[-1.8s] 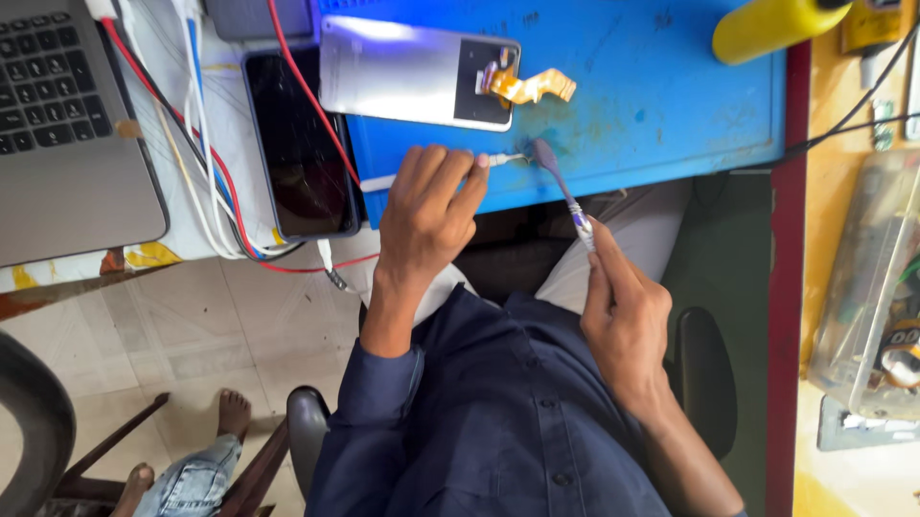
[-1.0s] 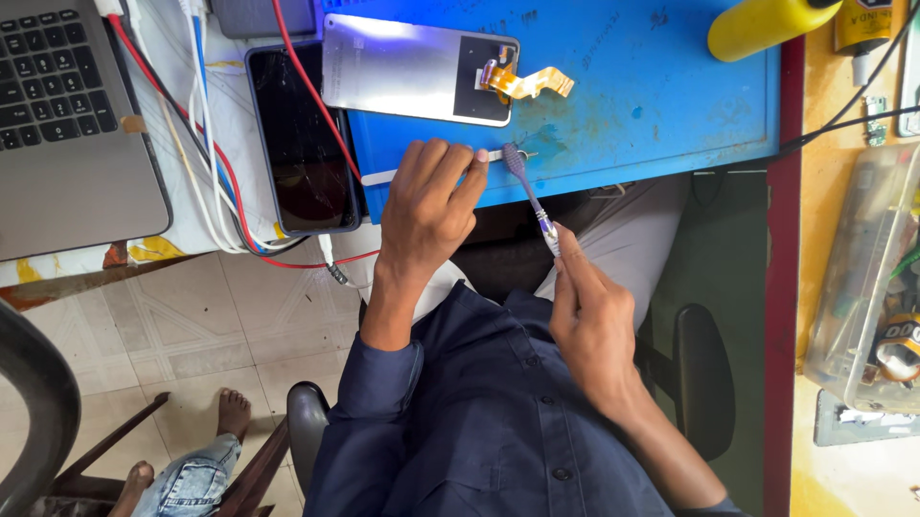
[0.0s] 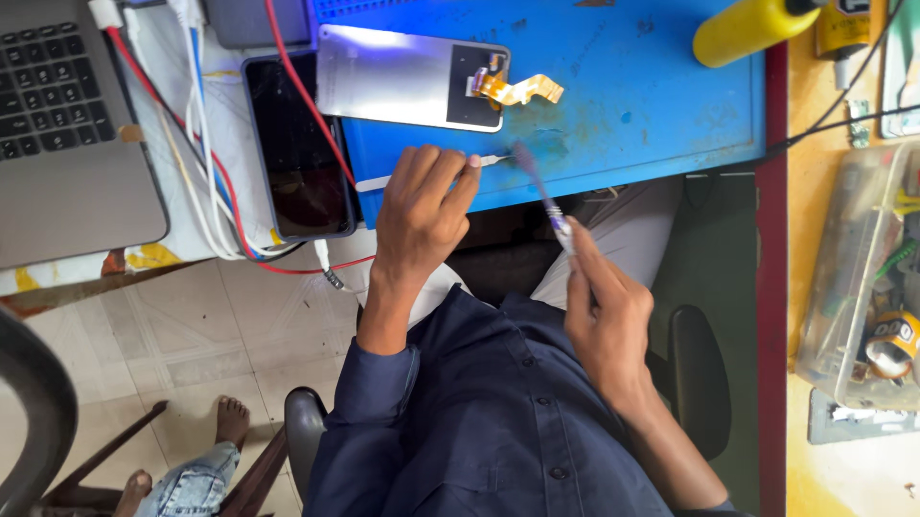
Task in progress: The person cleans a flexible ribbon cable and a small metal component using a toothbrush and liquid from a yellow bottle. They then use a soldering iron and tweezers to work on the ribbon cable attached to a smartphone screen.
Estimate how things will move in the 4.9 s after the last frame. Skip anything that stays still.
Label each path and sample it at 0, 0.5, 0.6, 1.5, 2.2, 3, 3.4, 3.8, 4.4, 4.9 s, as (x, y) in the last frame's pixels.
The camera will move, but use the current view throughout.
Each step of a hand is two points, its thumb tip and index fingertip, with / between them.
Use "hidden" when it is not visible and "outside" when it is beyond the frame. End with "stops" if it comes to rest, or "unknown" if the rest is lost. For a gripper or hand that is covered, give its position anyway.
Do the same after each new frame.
purple and white toothbrush: (556, 220) (567, 216) (581, 209) (565, 230) (550, 228) (540, 232) (573, 215) (560, 219) (533, 230) (565, 217)
right hand: (578, 264)/(575, 219) (582, 252)/(582, 211) (591, 250)/(594, 210) (577, 259)/(576, 233) (567, 253)/(574, 230) (559, 260)/(565, 234) (577, 256)/(584, 233) (568, 254)/(573, 229) (556, 252)/(557, 226) (577, 250)/(583, 225)

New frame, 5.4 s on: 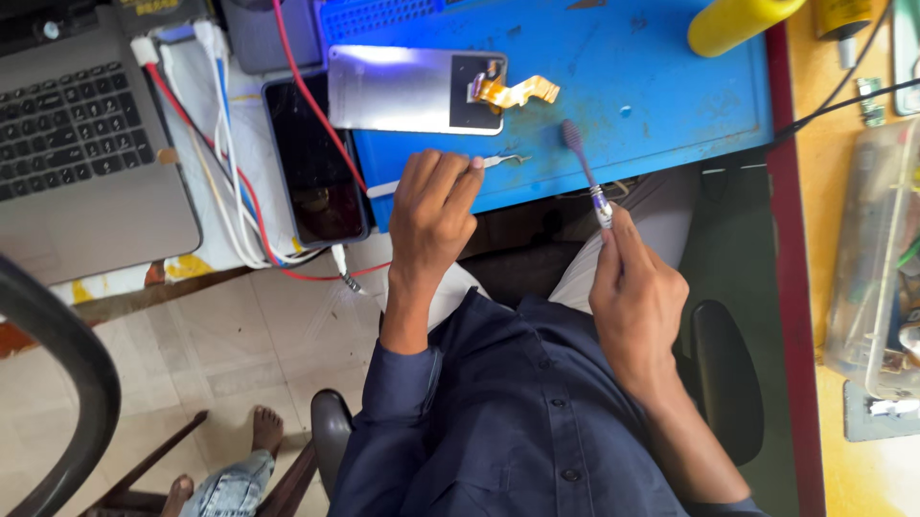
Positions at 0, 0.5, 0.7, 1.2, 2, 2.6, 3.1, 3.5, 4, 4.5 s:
purple and white toothbrush: (599, 203) (605, 200) (611, 192) (595, 204) (569, 219) (572, 219) (569, 221) (550, 224) (551, 223) (586, 215)
right hand: (594, 240)/(597, 214) (606, 240)/(609, 210) (617, 224)/(629, 195) (605, 233)/(609, 203) (579, 245)/(577, 218) (582, 252)/(582, 227) (574, 253)/(577, 230) (566, 253)/(570, 227) (566, 253)/(571, 227) (592, 247)/(595, 223)

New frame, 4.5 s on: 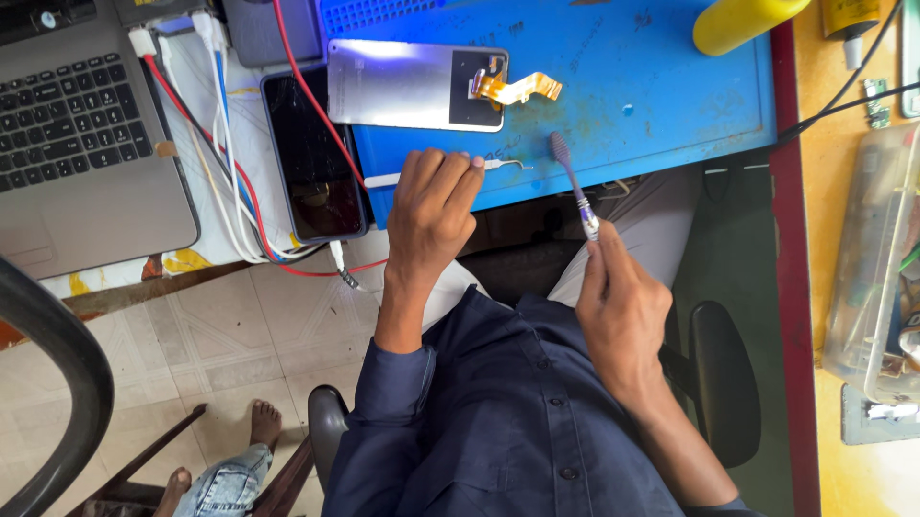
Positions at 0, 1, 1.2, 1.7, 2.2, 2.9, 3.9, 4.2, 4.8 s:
purple and white toothbrush: (586, 214) (572, 216) (564, 209) (595, 194) (592, 195) (608, 190) (649, 176) stops
curved metal tweezers: (441, 172) (438, 178) (438, 186) (459, 188) (481, 182) (489, 187) (522, 209) (528, 206) (530, 207)
left hand: (467, 164)/(474, 170) (457, 175)/(473, 171) (455, 186)/(472, 179) (479, 190)/(496, 185) (503, 180)/(516, 169) (513, 176)/(519, 174) (536, 208)/(535, 182) (535, 217)/(536, 182) (538, 227)/(540, 187)
right hand: (591, 246)/(595, 222) (585, 239)/(584, 225) (574, 232)/(582, 213) (608, 214)/(595, 222) (604, 220)/(598, 219) (624, 211)/(620, 204) (666, 196)/(652, 198) stops

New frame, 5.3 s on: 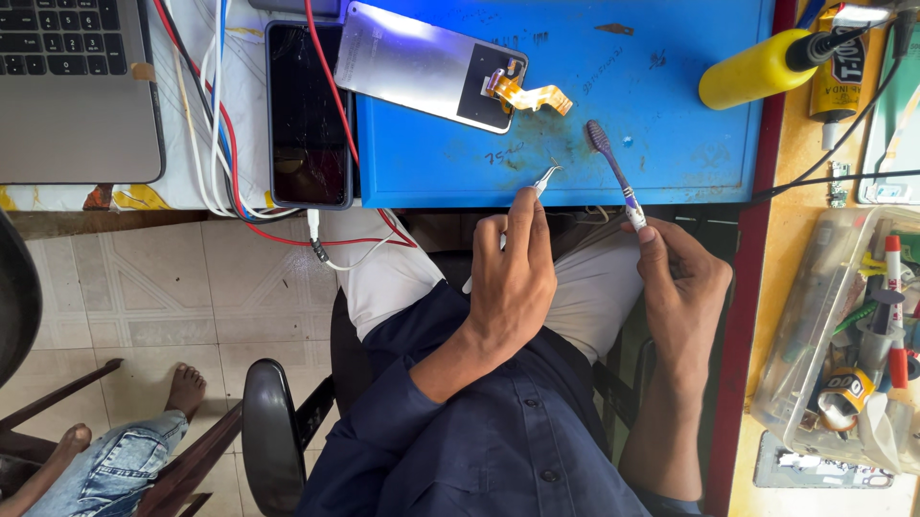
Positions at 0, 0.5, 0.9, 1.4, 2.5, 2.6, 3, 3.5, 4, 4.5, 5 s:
purple and white toothbrush: (631, 204) (629, 205) (630, 204) (627, 202) (634, 202) (591, 220) (548, 225) (542, 255) (578, 257) (505, 250) (505, 241)
curved metal tweezers: (515, 220) (514, 219) (515, 219) (518, 219) (502, 200) (469, 198) (371, 201) (389, 214) (385, 203) (290, 168) (239, 149)
left hand: (524, 236)/(530, 202) (524, 232)/(529, 203) (527, 233)/(529, 202) (531, 230)/(531, 216) (503, 222)/(511, 187) (475, 230)/(480, 184) (377, 222)/(378, 188) (398, 220)/(395, 200) (397, 205)/(388, 185) (299, 170)/(284, 152) (248, 145)/(237, 131)
right hand: (646, 225)/(634, 223) (644, 226)/(630, 224) (644, 225)/(630, 223) (640, 221)/(635, 216) (641, 229)/(645, 218) (601, 242)/(606, 230) (558, 250)/(565, 246) (552, 278)/(560, 267) (579, 280)/(587, 267) (508, 272)/(519, 259) (503, 266)/(514, 252)

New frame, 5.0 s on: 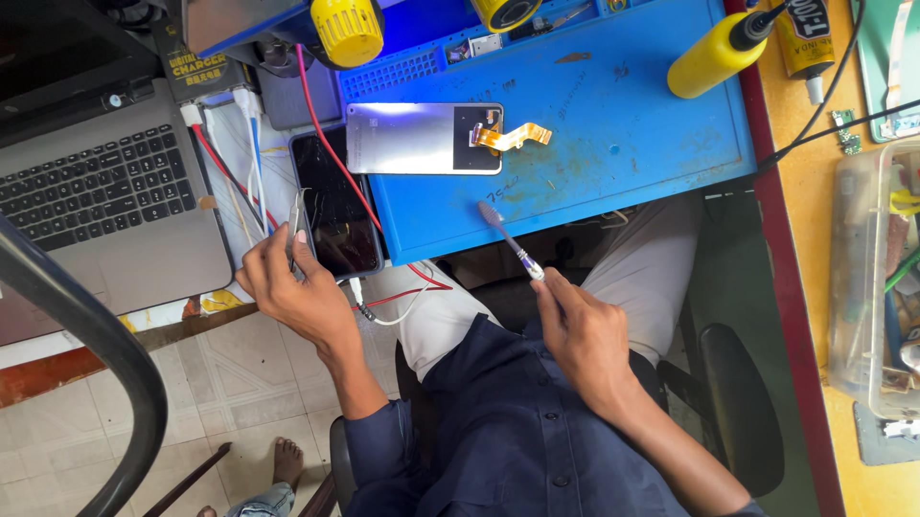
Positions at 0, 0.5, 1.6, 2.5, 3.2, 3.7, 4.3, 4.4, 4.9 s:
purple and white toothbrush: (530, 266) (528, 257) (659, 169) (671, 166) stops
curved metal tweezers: (292, 241) (312, 237) (328, 222) (321, 200) (324, 193) (326, 230) stops
dark pen-shaped blade tool: hidden hidden hidden hidden hidden hidden (660, 76) (662, 69) (637, 71)
left hand: (298, 236)/(287, 227) (317, 229)/(306, 223) (334, 217)/(319, 209) (317, 224)/(317, 215) (390, 198)/(380, 179) (517, 154)/(528, 116) (542, 148)/(550, 128) (543, 145)/(553, 127) (554, 143)/(562, 123)
right hand: (539, 288)/(547, 273) (537, 279)/(545, 264) (677, 203)/(681, 184) (717, 253)/(726, 228) (890, 304)/outside outside outside/(665, 98) outside/(664, 92) outside/(643, 94)

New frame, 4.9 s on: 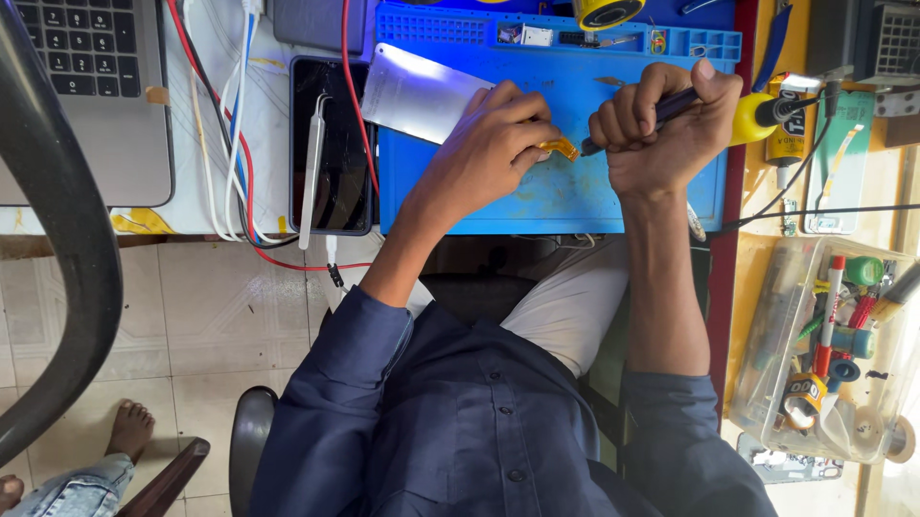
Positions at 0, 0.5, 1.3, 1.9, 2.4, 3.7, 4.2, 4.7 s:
purple and white toothbrush: (693, 218) (693, 218) (693, 218) (693, 218) (693, 218) (637, 154) (773, 286) (855, 394)
dark pen-shaped blade tool: (664, 109) (650, 110) (650, 109) (653, 107) (661, 107) (879, 350) stops
left hand: (558, 152)/(571, 135) (566, 152)/(573, 136) (565, 152)/(573, 136) (567, 152)/(576, 135) (560, 153)/(571, 136) (510, 132)/(529, 92) (503, 131)/(519, 86) (499, 128)/(514, 81)
right hand: (720, 43)/(654, 132) (704, 42)/(646, 132) (710, 36)/(647, 128) (714, 30)/(649, 125) (731, 36)/(659, 127) (622, 183)/(637, 152) (757, 320)/(784, 307) (661, 166)/(754, 135)

